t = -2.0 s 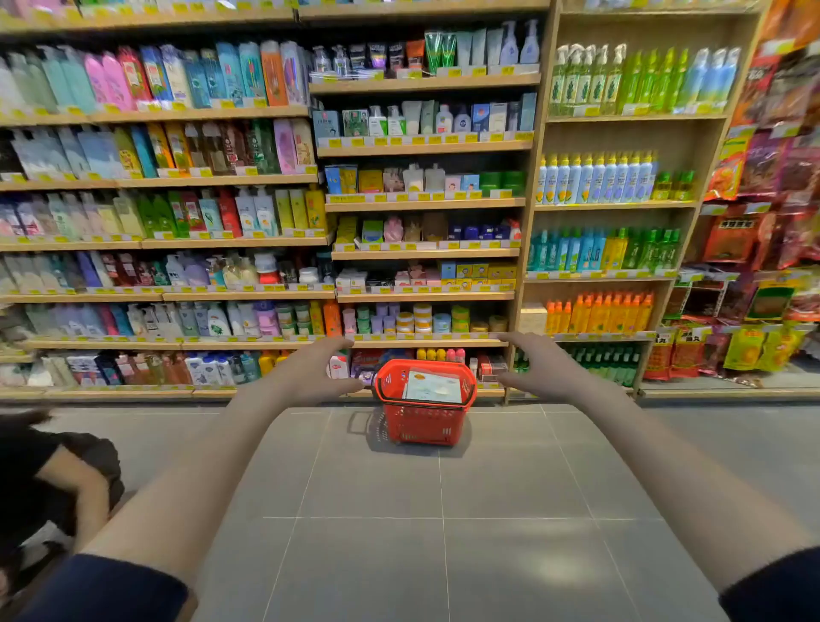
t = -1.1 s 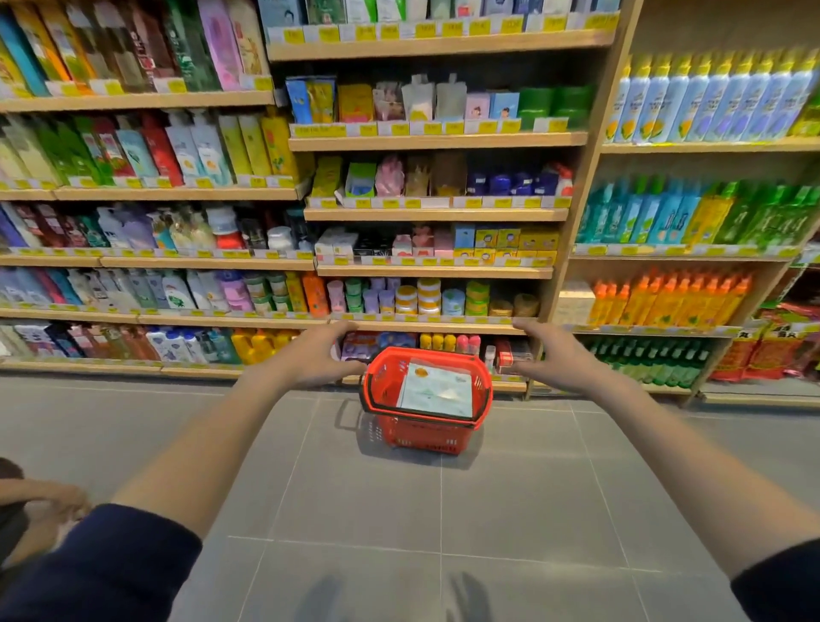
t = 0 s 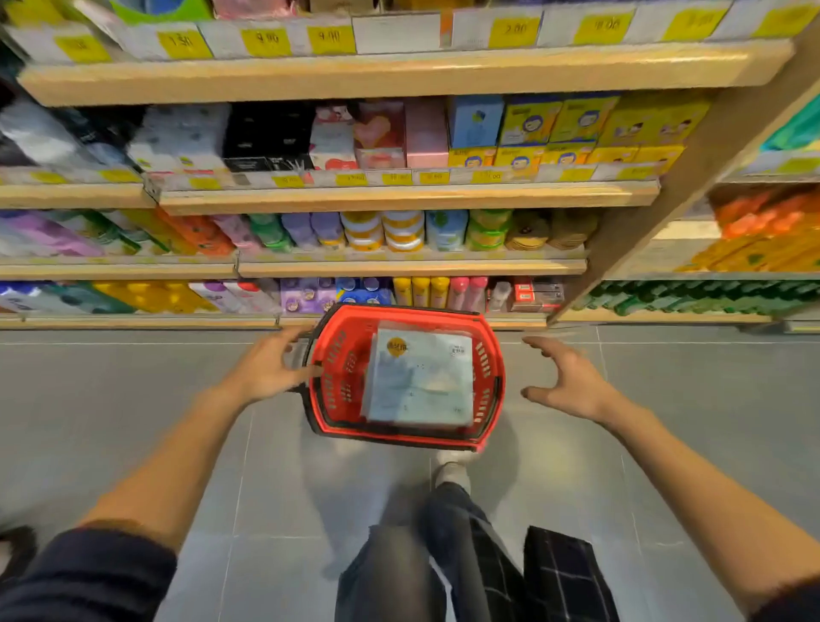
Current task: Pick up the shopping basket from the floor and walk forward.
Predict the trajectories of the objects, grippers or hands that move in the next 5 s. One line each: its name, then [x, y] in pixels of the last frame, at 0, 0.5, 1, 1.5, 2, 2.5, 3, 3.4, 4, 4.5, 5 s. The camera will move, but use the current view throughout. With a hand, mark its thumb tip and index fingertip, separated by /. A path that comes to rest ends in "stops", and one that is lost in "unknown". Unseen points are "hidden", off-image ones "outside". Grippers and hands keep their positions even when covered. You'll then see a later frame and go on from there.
red shopping basket: [405, 377] [405, 377] [407, 383] [405, 379] [354, 363] [153, 410] outside outside outside outside outside
blue tissue pack: [422, 376] [422, 376] [420, 374] [419, 369] [374, 340] [159, 393] outside outside outside outside outside
left hand: [329, 374]/[315, 329] [323, 371]/[312, 343] [340, 366]/[320, 333] [333, 362]/[319, 330] [230, 351]/[187, 322] outside outside outside outside outside outside
right hand: [520, 396]/[524, 342] [481, 375]/[494, 346] [475, 378]/[488, 346] [479, 364]/[493, 338] [459, 301]/[461, 264] [270, 263]/[268, 210] outside outside outside outside outside

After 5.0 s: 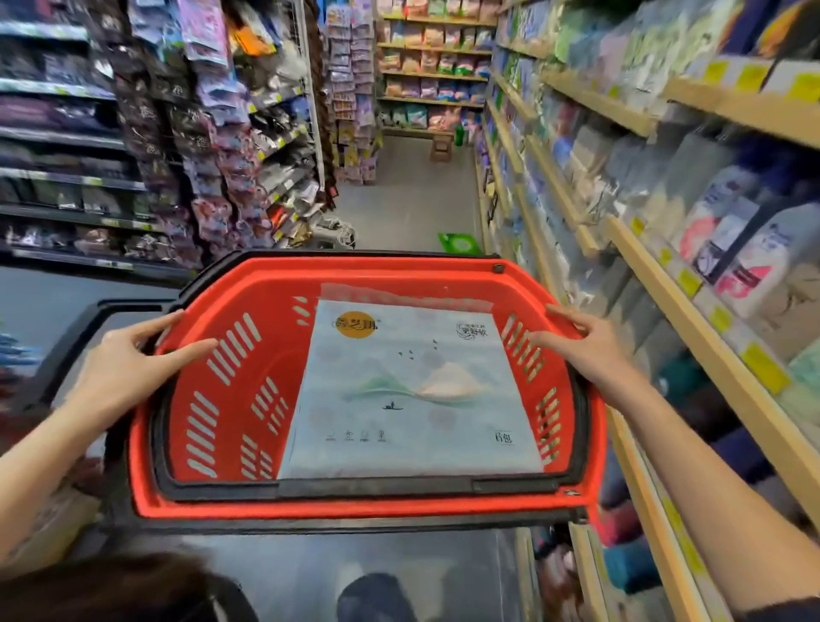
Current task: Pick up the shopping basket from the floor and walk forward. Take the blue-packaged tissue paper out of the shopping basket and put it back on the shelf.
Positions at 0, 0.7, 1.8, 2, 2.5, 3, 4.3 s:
red shopping basket: [364, 391] [353, 240] [360, 164] [380, 165] [425, 165] [442, 183] [468, 271]
blue tissue pack: [407, 385] [374, 219] [371, 150] [389, 151] [430, 153] [443, 170] [470, 260]
left hand: [219, 344]/[192, 308] [278, 179]/[267, 163] [326, 115]/[322, 111] [350, 116]/[348, 115] [409, 125]/[412, 120] [446, 149]/[455, 148] [473, 242]/[479, 240]
right hand: [530, 333]/[544, 304] [443, 193]/[453, 192] [420, 146]/[428, 148] [434, 151]/[443, 154] [465, 158]/[478, 160] [456, 182]/[468, 185] [476, 276]/[489, 280]

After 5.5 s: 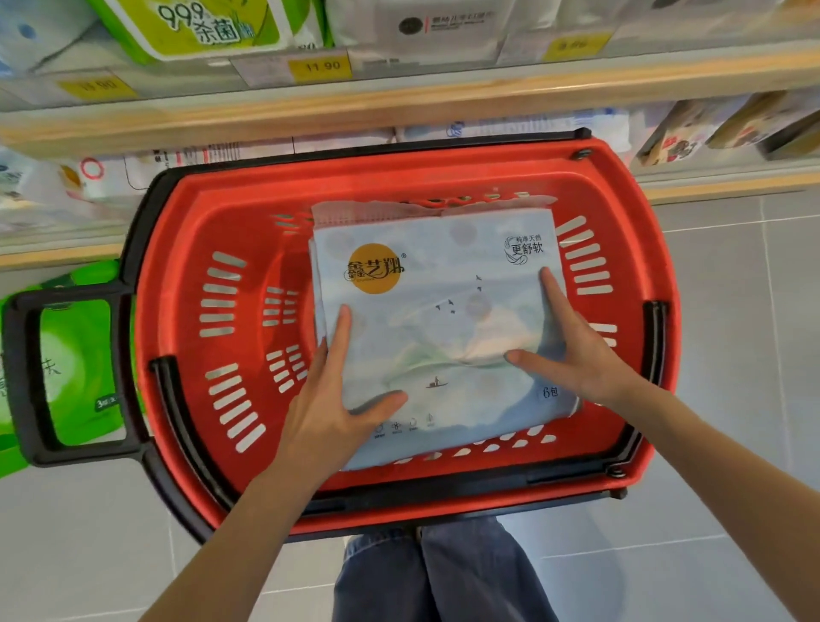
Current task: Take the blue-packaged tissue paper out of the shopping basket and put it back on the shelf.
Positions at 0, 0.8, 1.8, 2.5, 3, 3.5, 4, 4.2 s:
blue tissue pack: [442, 333] [353, 383] hidden hidden hidden hidden hidden hidden
left hand: [410, 392]/[347, 301] [235, 561]/[44, 305] unknown
right hand: [511, 356]/[541, 266] [535, 451]/[636, 208] unknown

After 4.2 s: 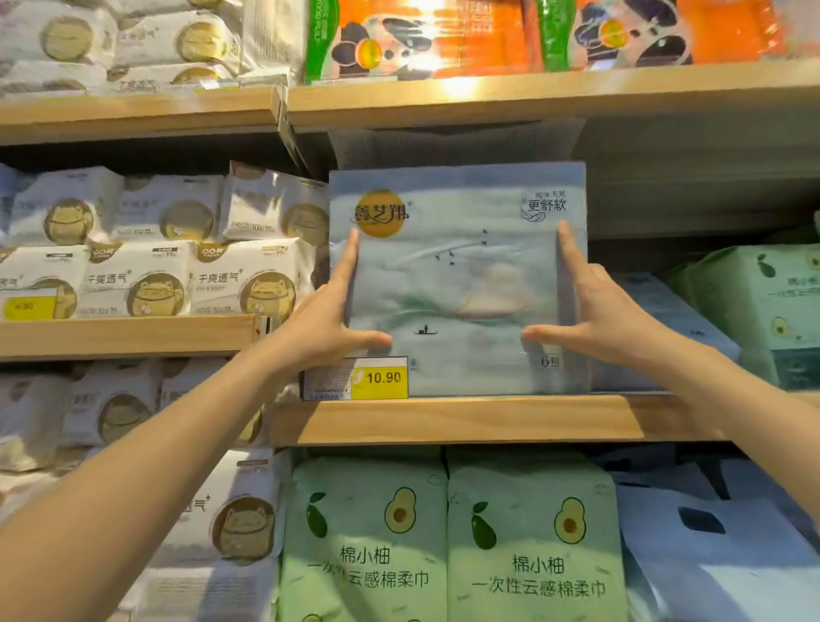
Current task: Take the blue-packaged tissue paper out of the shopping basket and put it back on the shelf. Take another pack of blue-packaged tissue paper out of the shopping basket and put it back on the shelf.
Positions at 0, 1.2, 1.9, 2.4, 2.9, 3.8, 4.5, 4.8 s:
blue tissue pack: [459, 280] [456, 300] [457, 299] [475, 291] stops
left hand: [395, 336]/[357, 225] [395, 341]/[365, 250] [406, 324]/[375, 252] [465, 350]/[408, 278] outside unknown
right hand: [518, 332]/[561, 217] [520, 342]/[533, 253] [541, 329]/[551, 251] [642, 381]/[624, 291] outside unknown

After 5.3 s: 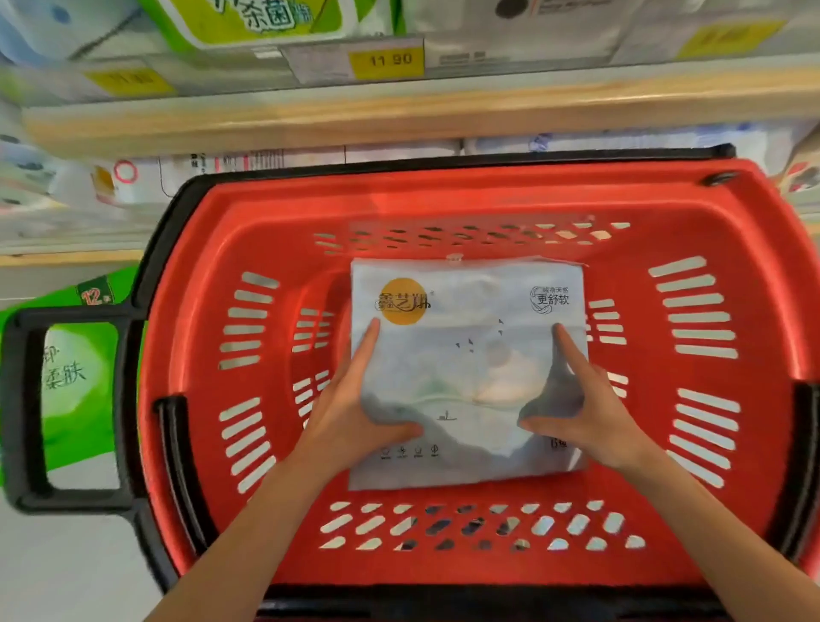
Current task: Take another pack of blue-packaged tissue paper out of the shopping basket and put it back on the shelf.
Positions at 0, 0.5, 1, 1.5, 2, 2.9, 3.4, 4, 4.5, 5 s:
blue tissue pack: [466, 372] [466, 373] [503, 416] hidden hidden hidden hidden hidden hidden hidden
left hand: [425, 432]/[374, 316] [416, 438]/[364, 311] [413, 544]/[336, 303] unknown
right hand: [517, 430]/[549, 320] [518, 437]/[563, 324] [612, 504]/[677, 328] unknown

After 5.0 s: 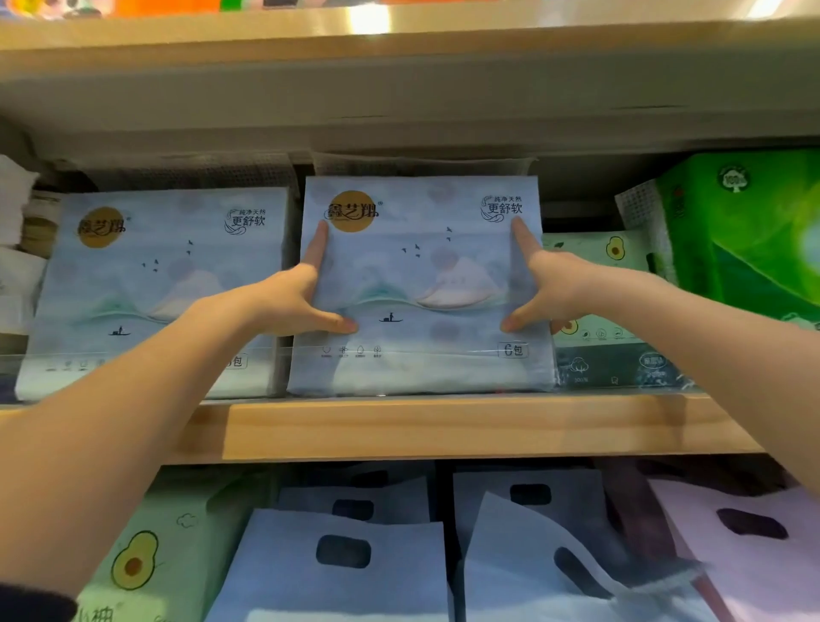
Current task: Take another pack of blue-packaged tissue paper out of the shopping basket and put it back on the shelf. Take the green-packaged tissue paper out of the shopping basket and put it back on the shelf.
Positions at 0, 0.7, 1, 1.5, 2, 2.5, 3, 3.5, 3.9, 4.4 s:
blue tissue pack: [422, 285] [415, 281] [382, 264] [382, 264] hidden hidden hidden hidden hidden hidden
left hand: [355, 324]/[322, 216] [328, 308]/[295, 225] [280, 313]/[263, 232] outside/[125, 449] unknown
right hand: [500, 327]/[516, 213] [508, 313]/[534, 217] [494, 310]/[522, 251] outside/[546, 483] unknown

